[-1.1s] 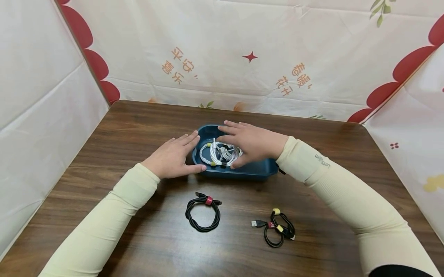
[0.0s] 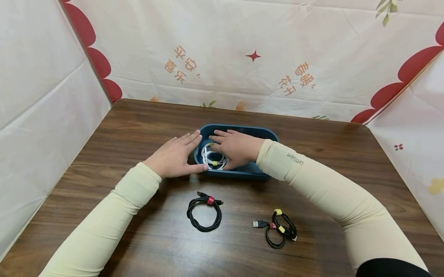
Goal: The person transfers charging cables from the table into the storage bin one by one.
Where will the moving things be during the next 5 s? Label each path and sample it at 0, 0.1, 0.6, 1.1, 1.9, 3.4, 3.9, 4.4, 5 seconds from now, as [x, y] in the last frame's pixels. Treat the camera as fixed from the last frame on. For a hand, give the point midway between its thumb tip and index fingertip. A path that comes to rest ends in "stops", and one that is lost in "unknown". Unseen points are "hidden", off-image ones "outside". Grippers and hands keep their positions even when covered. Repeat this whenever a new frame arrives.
right hand: [222, 160] [222, 160] [227, 152] [264, 137] [279, 155] stops

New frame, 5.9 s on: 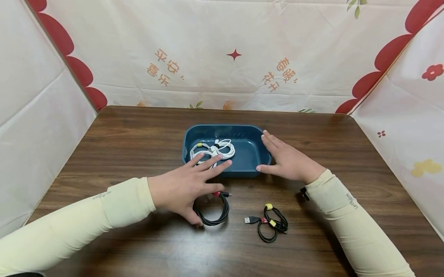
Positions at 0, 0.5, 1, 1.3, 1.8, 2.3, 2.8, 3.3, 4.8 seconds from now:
large black cable coil with red tie: [212, 209] [213, 184] [217, 152] [228, 148] [243, 149] [238, 151] [233, 159] [230, 160] [229, 159]
left hand: [221, 207] [222, 184] [225, 153] [236, 147] [252, 149] [248, 151] [243, 159] [239, 159] [273, 218]

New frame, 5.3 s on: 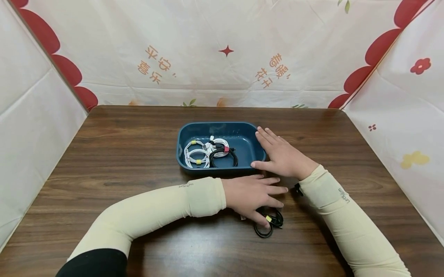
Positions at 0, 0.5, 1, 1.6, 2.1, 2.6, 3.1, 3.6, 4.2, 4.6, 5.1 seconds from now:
black cable with yellow ties: [273, 217] [273, 218] [271, 219] [271, 224] [263, 212] [253, 205] [249, 176] [247, 147] [247, 141] [243, 142] [242, 143]
left hand: [282, 217] [280, 216] [279, 217] [276, 222] [269, 212] [258, 204] [255, 176] [253, 149] [252, 142] stops

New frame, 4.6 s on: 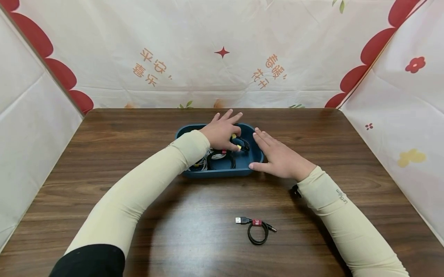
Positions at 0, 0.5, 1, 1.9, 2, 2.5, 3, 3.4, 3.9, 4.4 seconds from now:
left hand: [247, 144] [247, 143] [247, 141] [256, 139] [258, 142] [275, 180] [272, 220] [273, 233] [266, 236] [263, 237]

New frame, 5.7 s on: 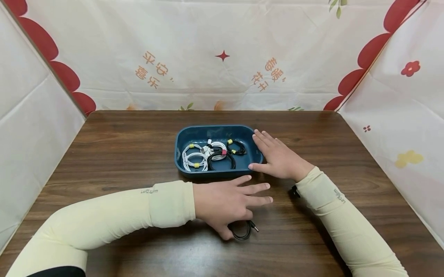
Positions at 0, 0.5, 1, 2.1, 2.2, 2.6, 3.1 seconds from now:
small black USB cable with red tie: [241, 229] [244, 210] [247, 181] [241, 147] [240, 148] [244, 156] [242, 158]
left hand: [247, 229] [249, 211] [257, 182] [249, 150] [248, 153] [251, 158] [251, 158]

